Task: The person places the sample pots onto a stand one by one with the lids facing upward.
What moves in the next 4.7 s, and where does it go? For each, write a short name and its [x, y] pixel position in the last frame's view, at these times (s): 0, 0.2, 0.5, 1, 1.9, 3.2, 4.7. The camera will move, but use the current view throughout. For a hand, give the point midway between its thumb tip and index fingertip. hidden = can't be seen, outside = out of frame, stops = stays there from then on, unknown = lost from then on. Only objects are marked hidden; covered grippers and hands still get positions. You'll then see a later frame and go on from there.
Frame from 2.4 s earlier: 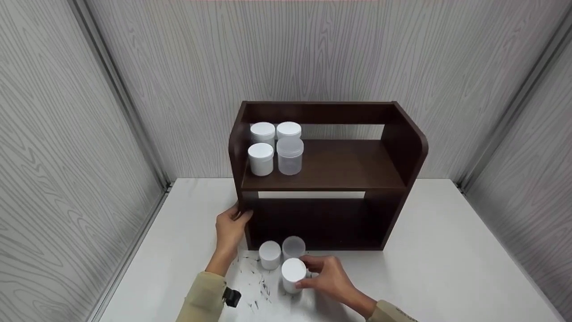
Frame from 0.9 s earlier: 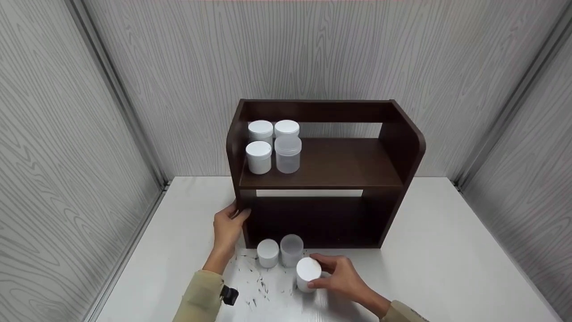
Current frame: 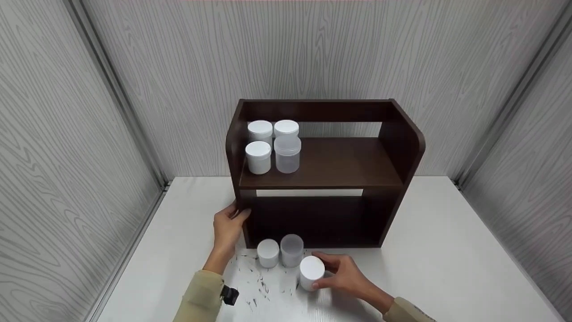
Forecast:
white lidded sample pot: [311, 273] [311, 273] [311, 273] [316, 271] [333, 258] [339, 238] [335, 179]
right hand: [309, 264] [309, 264] [308, 263] [313, 262] [331, 248] [336, 228] [332, 167]

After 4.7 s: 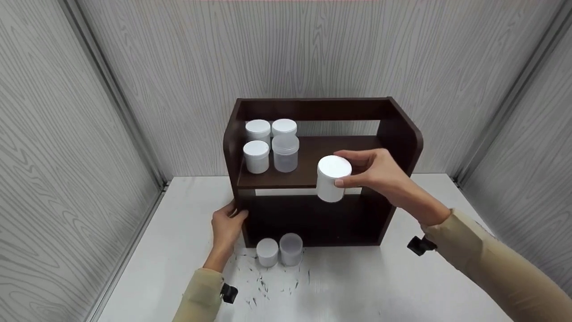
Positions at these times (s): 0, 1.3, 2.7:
white lidded sample pot: [333, 178] [319, 145] [312, 135]
right hand: [330, 166] [314, 131] [309, 121]

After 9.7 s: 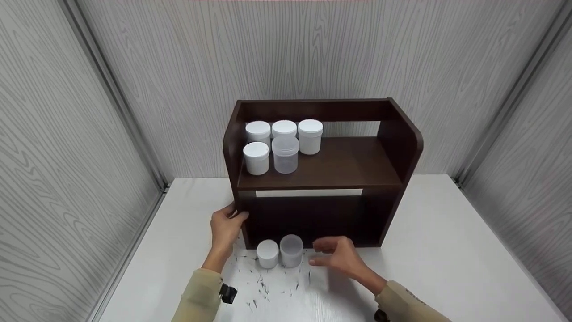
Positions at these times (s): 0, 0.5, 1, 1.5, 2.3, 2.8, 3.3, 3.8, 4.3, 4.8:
translucent lidded sample pot: [291, 250] [291, 250] [291, 250] [291, 250] [294, 252] [302, 257] [312, 262] [323, 262] [331, 264] [336, 261]
right hand: [307, 249] [298, 243] [292, 241] [289, 241] [291, 242] [298, 248] [309, 251] [320, 252] [328, 253] [332, 250]

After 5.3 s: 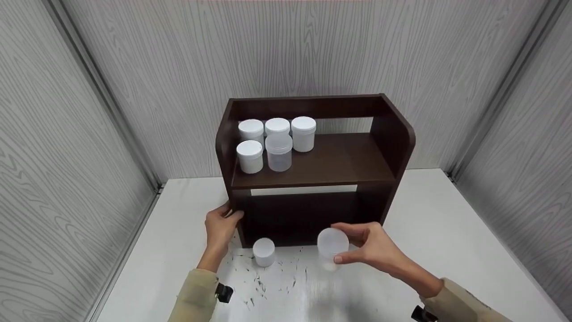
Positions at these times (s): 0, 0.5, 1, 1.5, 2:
translucent lidded sample pot: [332, 249] [336, 228] [339, 204] [338, 176] [338, 150]
right hand: [328, 238] [333, 217] [335, 193] [335, 164] [335, 139]

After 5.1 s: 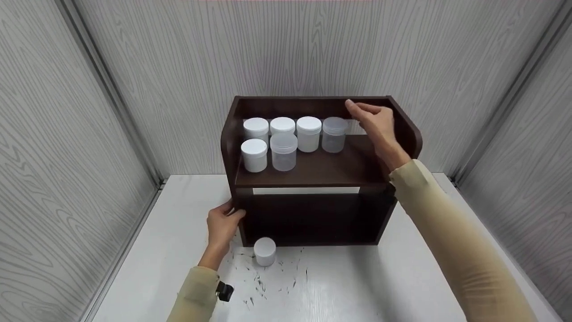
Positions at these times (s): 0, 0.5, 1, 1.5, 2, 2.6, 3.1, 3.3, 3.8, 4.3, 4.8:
right hand: [344, 102] [342, 128] [356, 192] [361, 241] [354, 268] [337, 274] [320, 269] [311, 265] [291, 253] [276, 246] [269, 243]

